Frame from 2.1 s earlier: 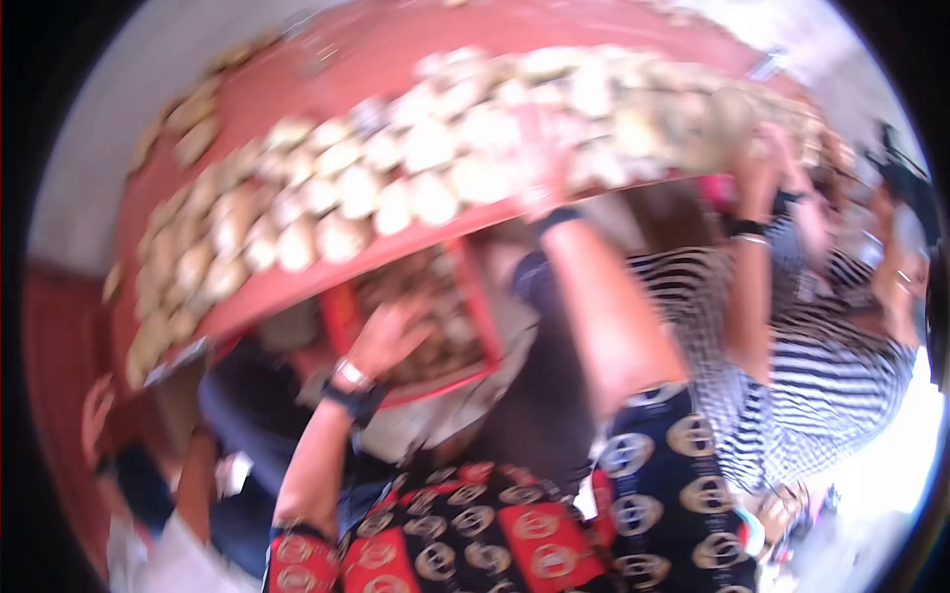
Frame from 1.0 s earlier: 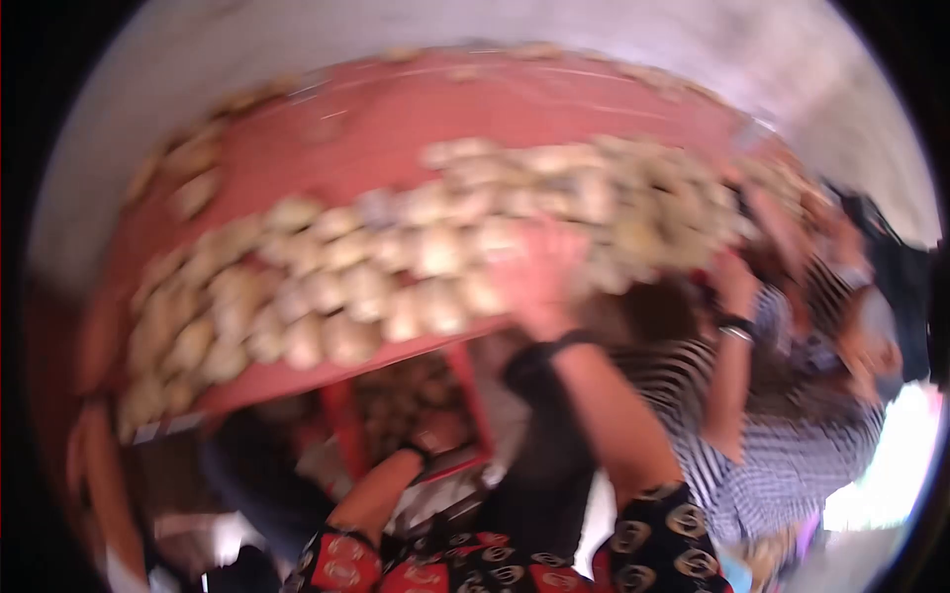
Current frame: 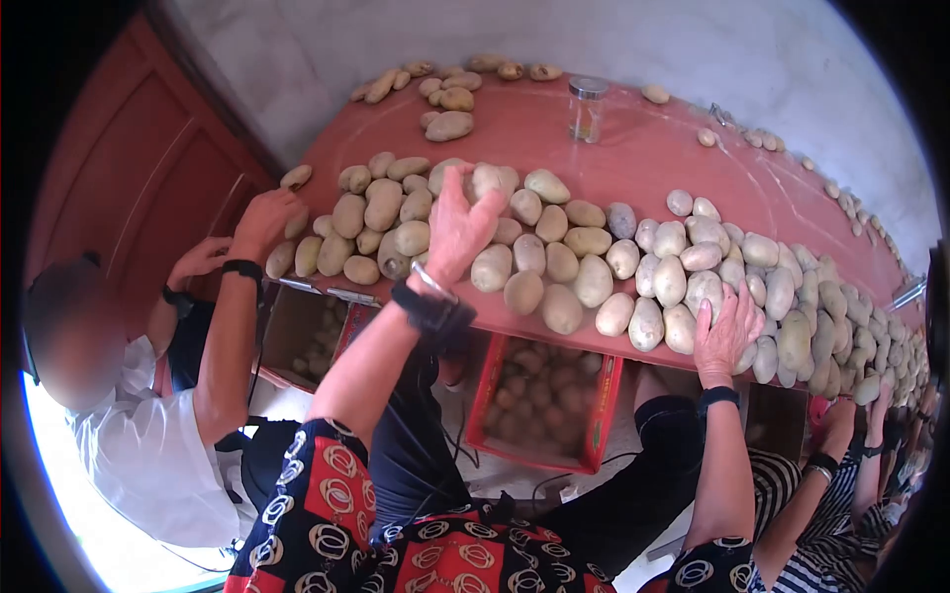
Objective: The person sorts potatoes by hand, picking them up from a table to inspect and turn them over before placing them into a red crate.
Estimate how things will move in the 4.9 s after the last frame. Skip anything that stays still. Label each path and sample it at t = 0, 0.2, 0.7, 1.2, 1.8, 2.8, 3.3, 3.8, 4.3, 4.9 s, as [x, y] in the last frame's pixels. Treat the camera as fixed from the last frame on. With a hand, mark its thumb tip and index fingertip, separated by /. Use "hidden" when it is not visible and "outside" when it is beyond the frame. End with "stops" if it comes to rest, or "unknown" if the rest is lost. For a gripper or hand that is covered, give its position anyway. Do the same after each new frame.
tan potato: [487, 182] [513, 176] [503, 159] [493, 185] stops
pale oval potato: hidden hidden hidden hidden hidden hidden [561, 430] [563, 274] [524, 206] [518, 207]
left hand: [503, 197]/[479, 177] [530, 181]/[504, 157] [520, 169]/[498, 147] [495, 182]/[498, 155] [533, 364]/[541, 354] [584, 388]/[582, 372] [567, 440]/[576, 423] [580, 301]/[580, 260] [517, 219]/[517, 185] [486, 231]/[485, 206]

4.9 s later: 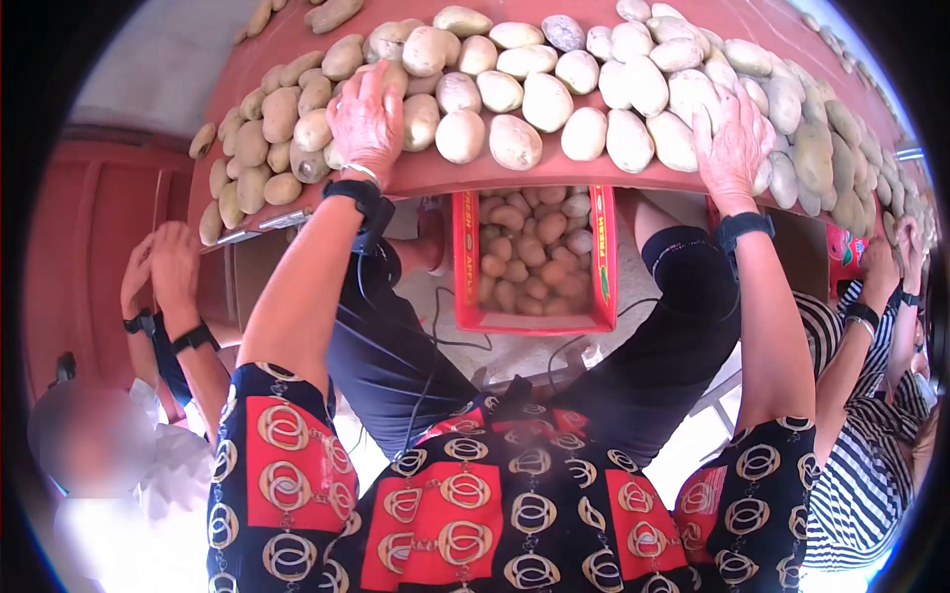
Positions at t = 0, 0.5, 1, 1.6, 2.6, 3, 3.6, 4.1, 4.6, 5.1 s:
smooth oval potato: hidden hidden hidden hidden hidden hidden hidden hidden [473, 178] [444, 80]
left hand: [395, 88]/[385, 62] [398, 106]/[377, 70] [394, 114]/[373, 74] [398, 119]/[374, 76] [401, 115]/[379, 74] [403, 108]/[384, 72] [400, 114]/[380, 72] [397, 117]/[377, 75] [402, 116]/[382, 74] [406, 117]/[378, 76]
right hand: [692, 111]/[720, 88] [630, 131]/[652, 111] [542, 267]/[544, 260] [486, 283]/[480, 270] [465, 25]/[452, 10] [425, 147]/[417, 147] [483, 262]/[480, 256] [489, 265]/[488, 257] [471, 187]/[471, 144] [446, 100]/[458, 65]

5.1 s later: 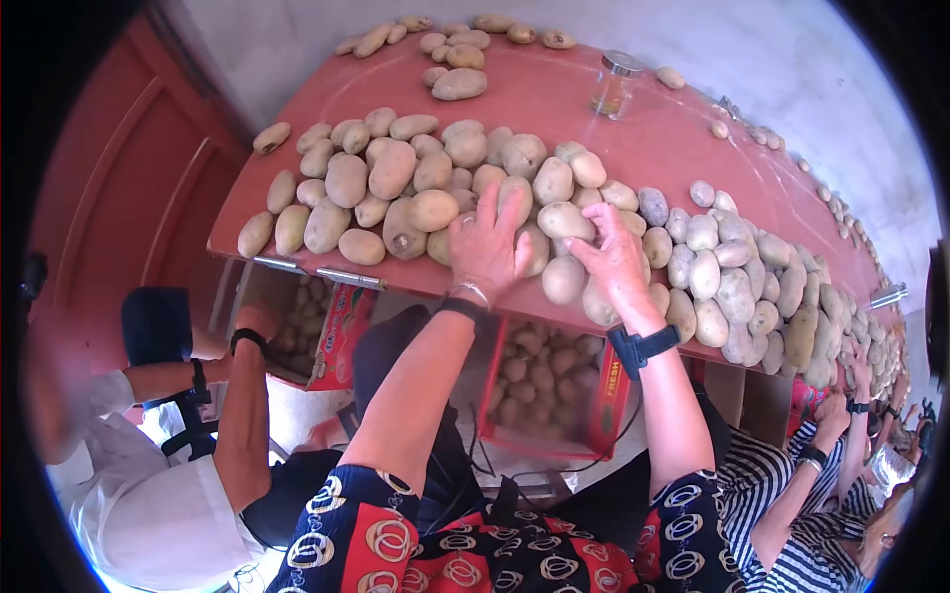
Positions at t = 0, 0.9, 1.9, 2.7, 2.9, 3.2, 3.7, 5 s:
round pinkish potato: hidden hidden hidden [629, 233] [594, 195] [587, 195] stops
left hand: [518, 239]/[513, 190] [533, 236]/[514, 189] [528, 242]/[515, 188] [528, 241]/[513, 190] [527, 239]/[510, 188] [527, 236]/[515, 187] [526, 235]/[514, 187] [551, 389]/[563, 374]
right hand: [565, 243]/[583, 215] [570, 343]/[570, 345] [504, 367]/[507, 354] [625, 250]/[641, 212] [592, 205]/[607, 176] [594, 218]/[603, 178] [719, 285]/[741, 265] [721, 293]/[733, 268]

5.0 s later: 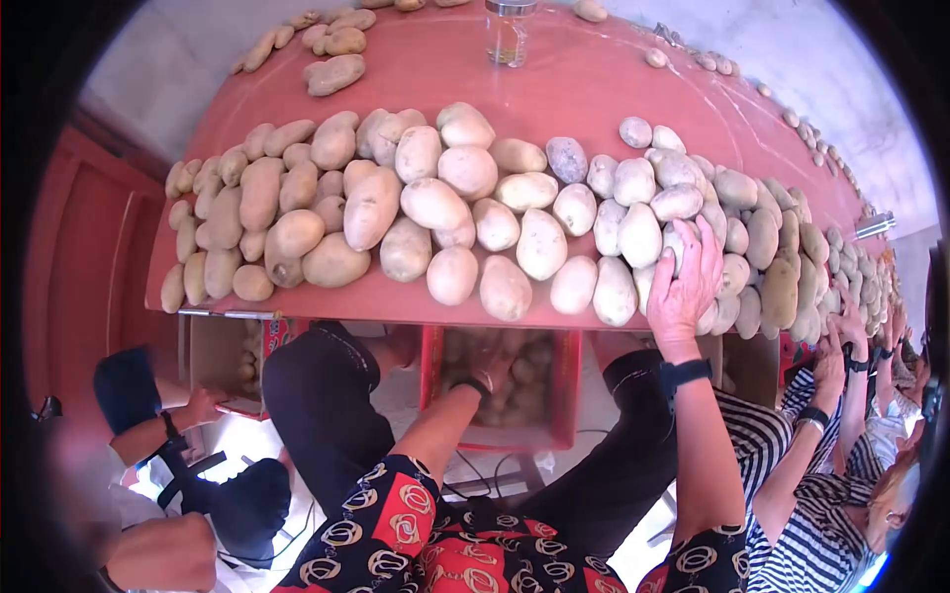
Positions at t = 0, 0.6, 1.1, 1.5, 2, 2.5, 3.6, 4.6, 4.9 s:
long pale potato: hidden hidden [581, 374] [550, 143] [527, 153] stops
yellowish oval potato: hidden hidden hidden hidden hidden hidden hidden [588, 176] [609, 167]
left hand: [504, 375]/[515, 356] [499, 373]/[504, 348] [587, 413]/[598, 366] [538, 163]/[553, 117] [539, 174]/[567, 125] [503, 383]/[518, 370] [486, 360]/[483, 342] [598, 207]/[602, 142] [614, 196]/[618, 144]

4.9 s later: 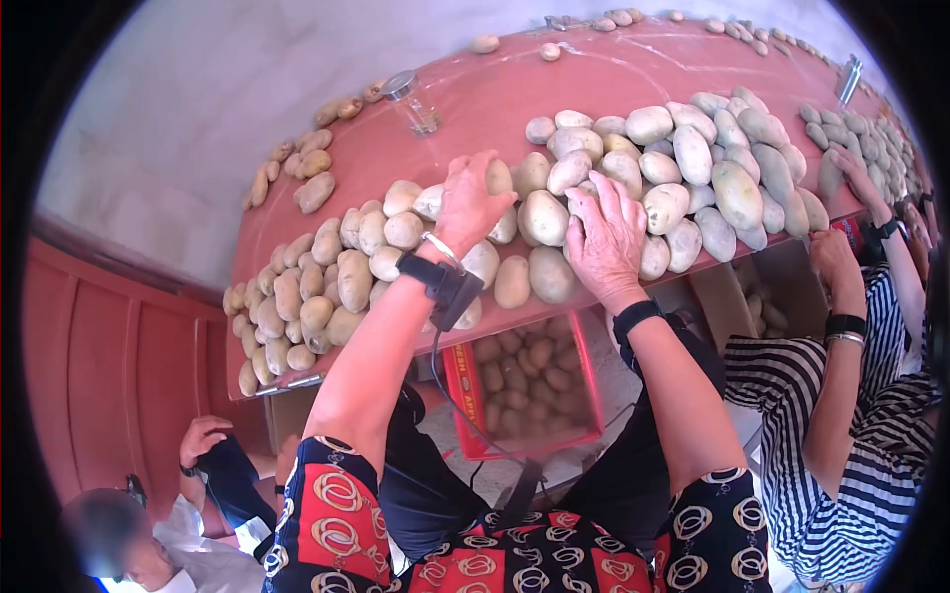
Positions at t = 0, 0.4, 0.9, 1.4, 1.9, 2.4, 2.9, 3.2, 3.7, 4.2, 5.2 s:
plump beige potato: hidden hidden hidden hidden hidden [569, 388] [499, 259] [507, 239] stops
left hand: [507, 199]/[492, 157] [465, 212]/[470, 180] [499, 378]/[509, 366] [530, 362]/[529, 343] [549, 371]/[543, 353] [572, 393]/[574, 369] [513, 271]/[489, 233] [504, 248]/[493, 222] [506, 256]/[492, 227] [521, 387]/[530, 371] [565, 400]/[562, 410]

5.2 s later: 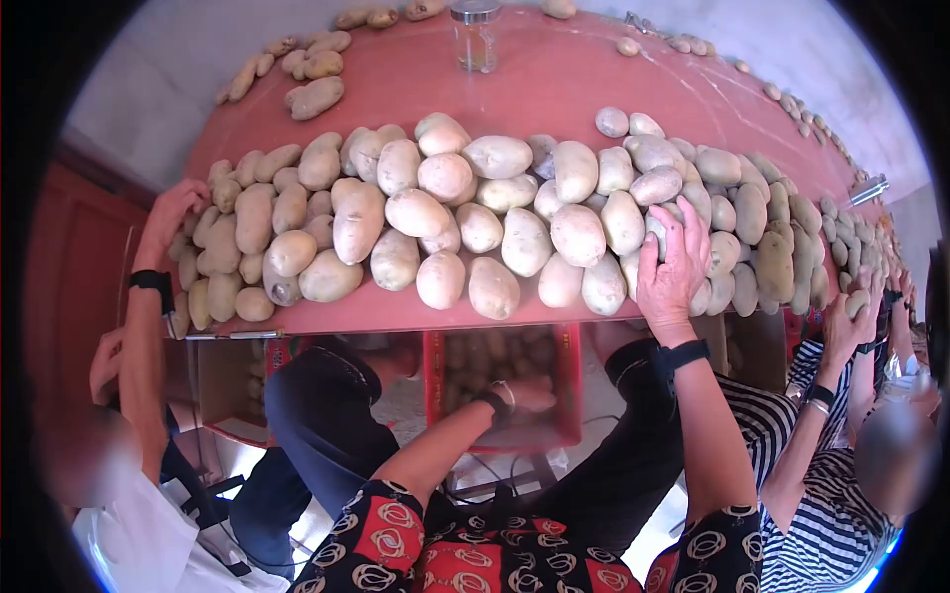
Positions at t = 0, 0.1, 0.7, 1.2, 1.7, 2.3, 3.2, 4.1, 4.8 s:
oblong beige potato: [542, 393] [558, 399] [511, 200] [532, 183] stops
round beige potato: hidden hidden hidden hidden hidden hidden [554, 395] [500, 204] [495, 207]
left hand: [548, 402]/[541, 410] [568, 408]/[565, 414] [524, 220]/[521, 169] [520, 206]/[517, 172] [541, 352]/[549, 332] [478, 379]/[483, 371] [552, 416]/[557, 389] [489, 231]/[497, 200] [476, 369]/[482, 356]

